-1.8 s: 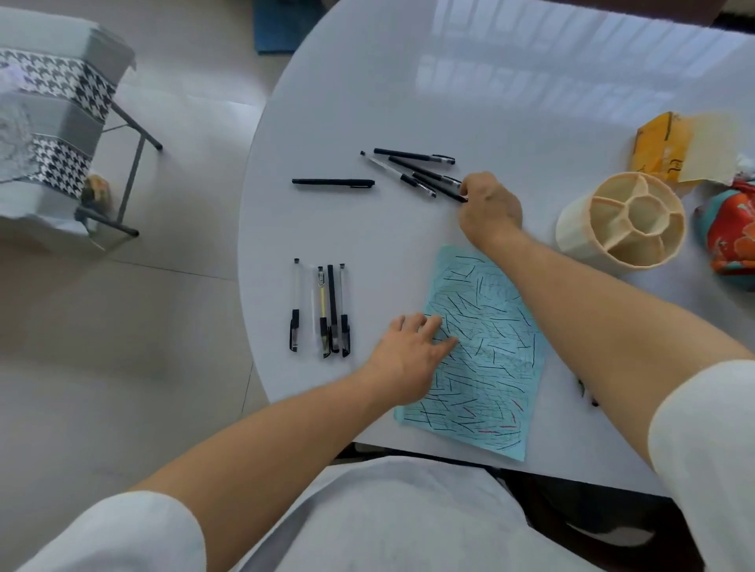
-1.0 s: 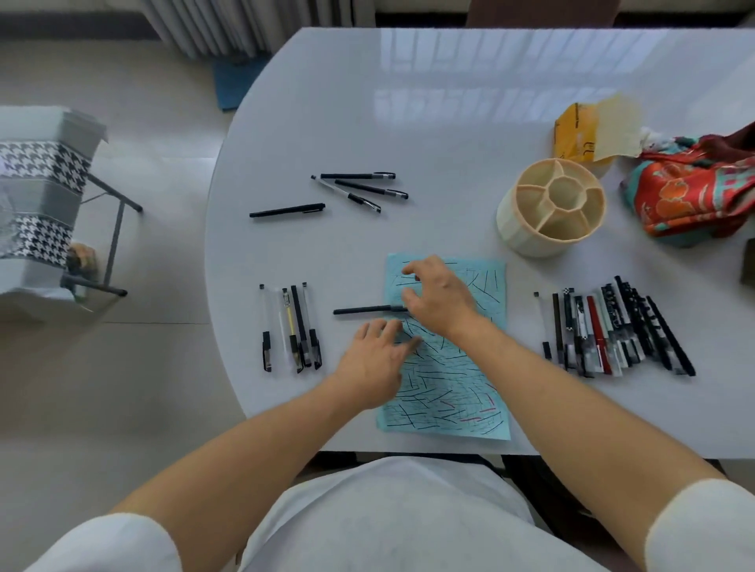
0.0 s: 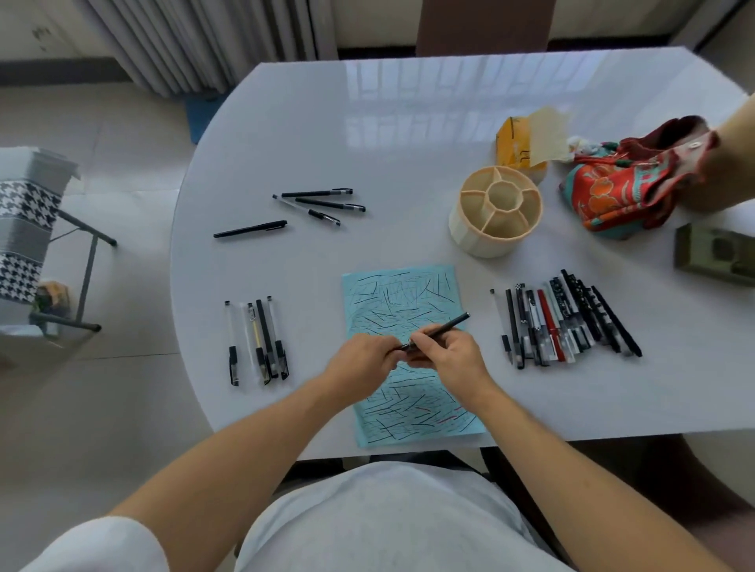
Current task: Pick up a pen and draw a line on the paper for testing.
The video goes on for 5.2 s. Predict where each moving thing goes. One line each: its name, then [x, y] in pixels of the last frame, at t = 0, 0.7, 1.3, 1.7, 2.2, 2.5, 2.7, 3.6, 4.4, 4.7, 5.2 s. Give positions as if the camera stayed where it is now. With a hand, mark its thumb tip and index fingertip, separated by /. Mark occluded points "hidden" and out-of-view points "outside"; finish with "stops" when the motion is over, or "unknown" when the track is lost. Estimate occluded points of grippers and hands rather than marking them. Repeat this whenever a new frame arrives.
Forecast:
black pen: [434, 333] [500, 276] [437, 276] [465, 273] [449, 311] [446, 318] [448, 311] hidden [488, 322] stops
clear pen with black grip: [307, 210] [307, 210] [307, 210] [307, 210] [307, 210] [307, 210] [307, 210] [304, 208] [435, 290] [437, 310] [436, 300]
left hand: [399, 347]/[393, 358] [375, 308]/[365, 317] [387, 339]/[382, 339] [387, 330]/[383, 333] [399, 328]/[395, 334] [409, 330]/[403, 340] [423, 339]/[417, 350] [360, 357]/[381, 330] [378, 331]/[375, 318] [394, 333]/[390, 346] [398, 323]/[397, 344]
right hand: [415, 336]/[412, 341] [483, 270]/[479, 283] [428, 274]/[421, 273] [453, 268]/[449, 272] [438, 306]/[434, 315] [428, 314]/[424, 325] [432, 311]/[429, 331] [339, 225]/[331, 223] [412, 299]/[410, 308] [414, 311]/[406, 322] [422, 295]/[412, 310]

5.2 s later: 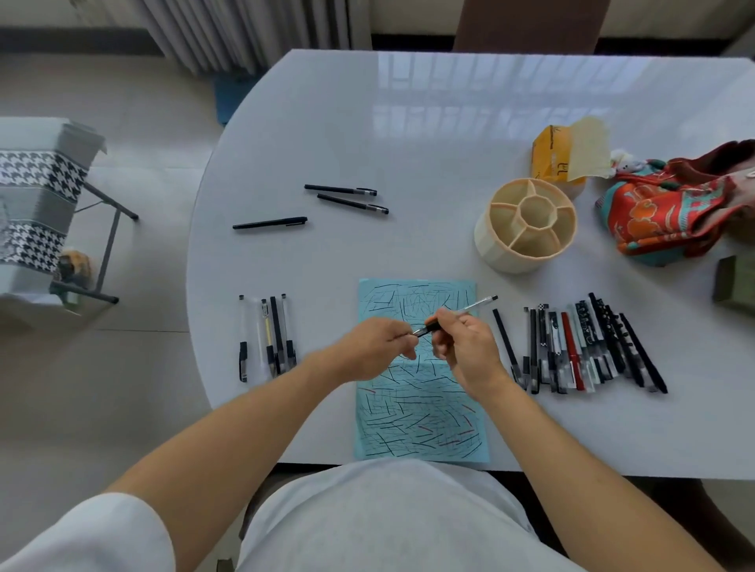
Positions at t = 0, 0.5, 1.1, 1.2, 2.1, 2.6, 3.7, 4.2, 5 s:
clear pen with black grip: [454, 315] [430, 283] [403, 277] [415, 275] [420, 322] [316, 314] [274, 327] stops
black pen with clear cap: [341, 189] [341, 189] [341, 189] [341, 189] [341, 189] [341, 189] [416, 301] [439, 351] [547, 304]
left hand: [413, 336]/[410, 358] [393, 353]/[387, 353] [389, 351]/[383, 357] [388, 348]/[384, 353] [379, 342]/[372, 354] [310, 352]/[297, 380] [359, 387]/[371, 366] [404, 357]/[399, 364] [406, 335]/[404, 350]
right hand: [440, 309]/[429, 324] [412, 287]/[409, 287] [389, 279]/[388, 279] [397, 277]/[395, 278] [404, 328]/[402, 334] [328, 293]/[335, 311] [410, 303]/[408, 303] [424, 347]/[418, 355] [536, 295]/[526, 300]

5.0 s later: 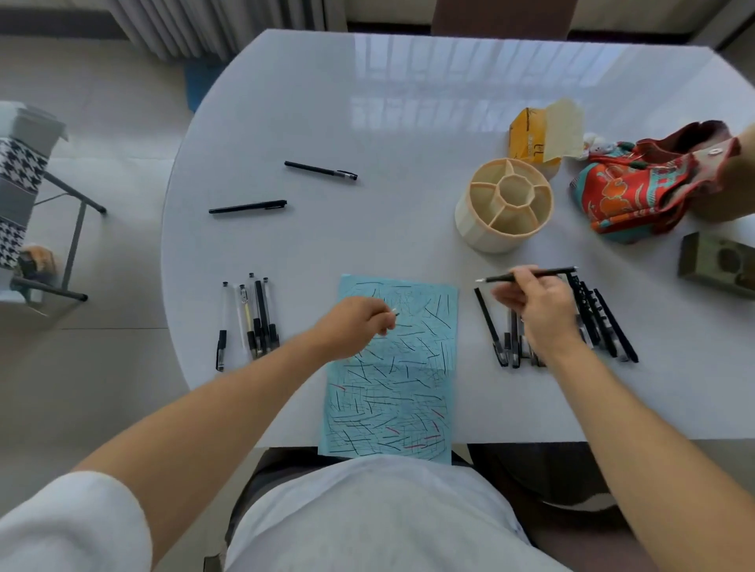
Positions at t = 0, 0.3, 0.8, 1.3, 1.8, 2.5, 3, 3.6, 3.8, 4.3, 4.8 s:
black pen with clear cap: [526, 275] [461, 292] [482, 287] [474, 316] [473, 312] [485, 312] [473, 303] stops
black pen with clear cap: [321, 170] [321, 170] [321, 170] [321, 170] [321, 170] [321, 170] [299, 162] [367, 188] [409, 270] [432, 306] [473, 277]
left hand: [390, 315]/[389, 330] [406, 345]/[401, 346] [406, 338]/[404, 342] [414, 330]/[411, 331] [428, 326]/[420, 335] [379, 360]/[388, 318] [366, 351]/[373, 306] [365, 353]/[372, 305] [376, 335]/[370, 305] [395, 325]/[384, 339] [378, 316]/[374, 329]
right hand: [516, 272]/[506, 277] [451, 291]/[444, 290] [474, 285]/[466, 287] [462, 311]/[459, 317] [454, 308]/[447, 319] [480, 317]/[488, 317] [345, 178]/[340, 169] [379, 210]/[377, 209] [411, 283]/[410, 287] [423, 308]/[419, 314] [459, 281]/[455, 285]

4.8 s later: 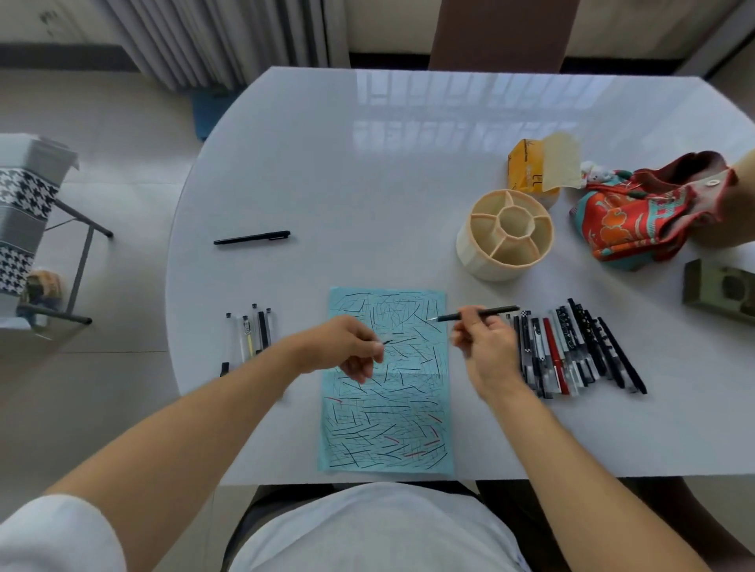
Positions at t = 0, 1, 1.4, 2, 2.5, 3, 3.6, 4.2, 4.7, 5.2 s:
black pen with clear cap: [475, 314] [472, 304] [468, 335] [454, 346] [477, 337] hidden hidden [477, 338] stops
black pen with black cap: [252, 238] [252, 238] [252, 238] [252, 238] [252, 238] [252, 238] [277, 232] [442, 355] [462, 329] [470, 329]
left hand: [380, 348]/[377, 362] [398, 358]/[393, 364] [410, 356]/[404, 364] [419, 360]/[413, 374] [371, 379]/[378, 356] [354, 372]/[378, 357] [347, 372]/[368, 357] [409, 366]/[406, 368] [385, 374]/[383, 367] [383, 372]/[381, 368]
right hand: [462, 312]/[458, 316] [465, 301]/[456, 304] [459, 331]/[454, 336] [444, 342]/[436, 351] [476, 345]/[482, 337] [322, 258]/[320, 249] [288, 252]/[289, 244] [435, 349]/[426, 357] [452, 325]/[450, 326] [465, 325]/[460, 325]

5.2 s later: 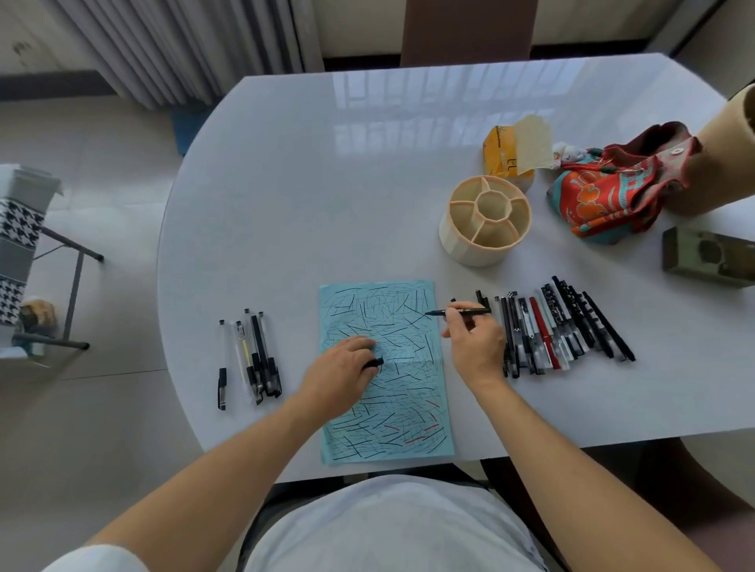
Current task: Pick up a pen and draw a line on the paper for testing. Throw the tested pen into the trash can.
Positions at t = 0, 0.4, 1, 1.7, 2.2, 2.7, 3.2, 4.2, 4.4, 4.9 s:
black pen with black cap: [458, 313] [441, 340] [438, 346] [467, 316] [470, 330] [470, 330] [470, 330] hidden hidden hidden
bunch of clear and black pens: [250, 359] [250, 359] [250, 359] [250, 359] [251, 350] [263, 355] [195, 500] outside outside outside
left hand: [377, 363]/[375, 360] [391, 355]/[390, 354] [411, 367]/[404, 376] [292, 386]/[289, 372] [270, 360]/[226, 358] [257, 382]/[242, 375] [185, 531]/[175, 543] outside outside outside
right hand: [453, 309]/[448, 310] [438, 334]/[433, 338] [430, 345]/[426, 360] [470, 328]/[474, 320] [432, 390]/[423, 371] [442, 384]/[431, 371] [319, 438]/[309, 433] [87, 466]/[81, 475] [20, 449]/[22, 459] outside

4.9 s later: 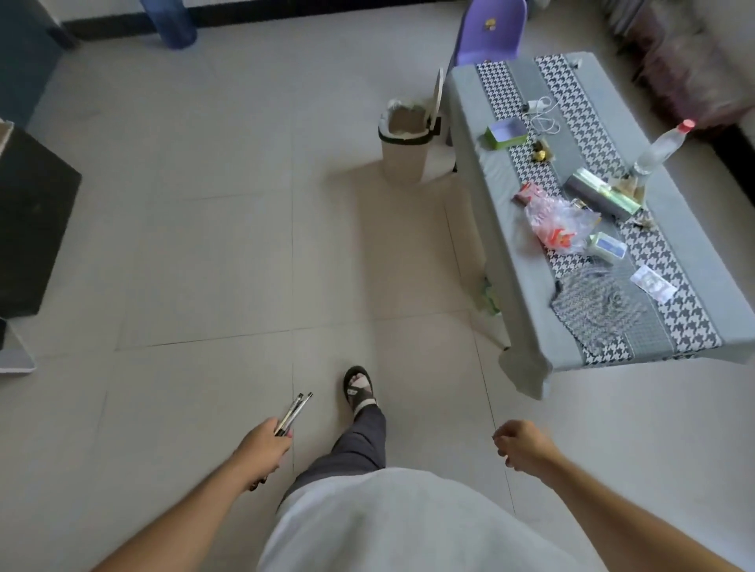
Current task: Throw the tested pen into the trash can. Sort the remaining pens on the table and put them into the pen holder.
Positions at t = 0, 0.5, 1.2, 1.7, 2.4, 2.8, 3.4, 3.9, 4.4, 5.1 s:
bunch of clear and black pens: [285, 422] [300, 257] [346, 146] [361, 98] [396, 84] [407, 103] [406, 104] [406, 104] hidden hidden
left hand: [283, 441]/[285, 442] [292, 259]/[296, 261] [346, 133]/[348, 136] [359, 75]/[360, 80] [398, 55]/[395, 60] [406, 75]/[403, 77] [382, 52]/[384, 59] [364, 42]/[364, 45] [404, 68]/[399, 71] [415, 215]/[410, 218]
right hand: [509, 446]/[500, 450] [485, 301]/[477, 302] [483, 149]/[478, 153] [478, 107]/[471, 105] [475, 72]/[470, 72] [474, 81]/[469, 80] [466, 66]/[461, 69] [413, 122]/[410, 118] [332, 193]/[330, 184] [247, 308]/[249, 302]

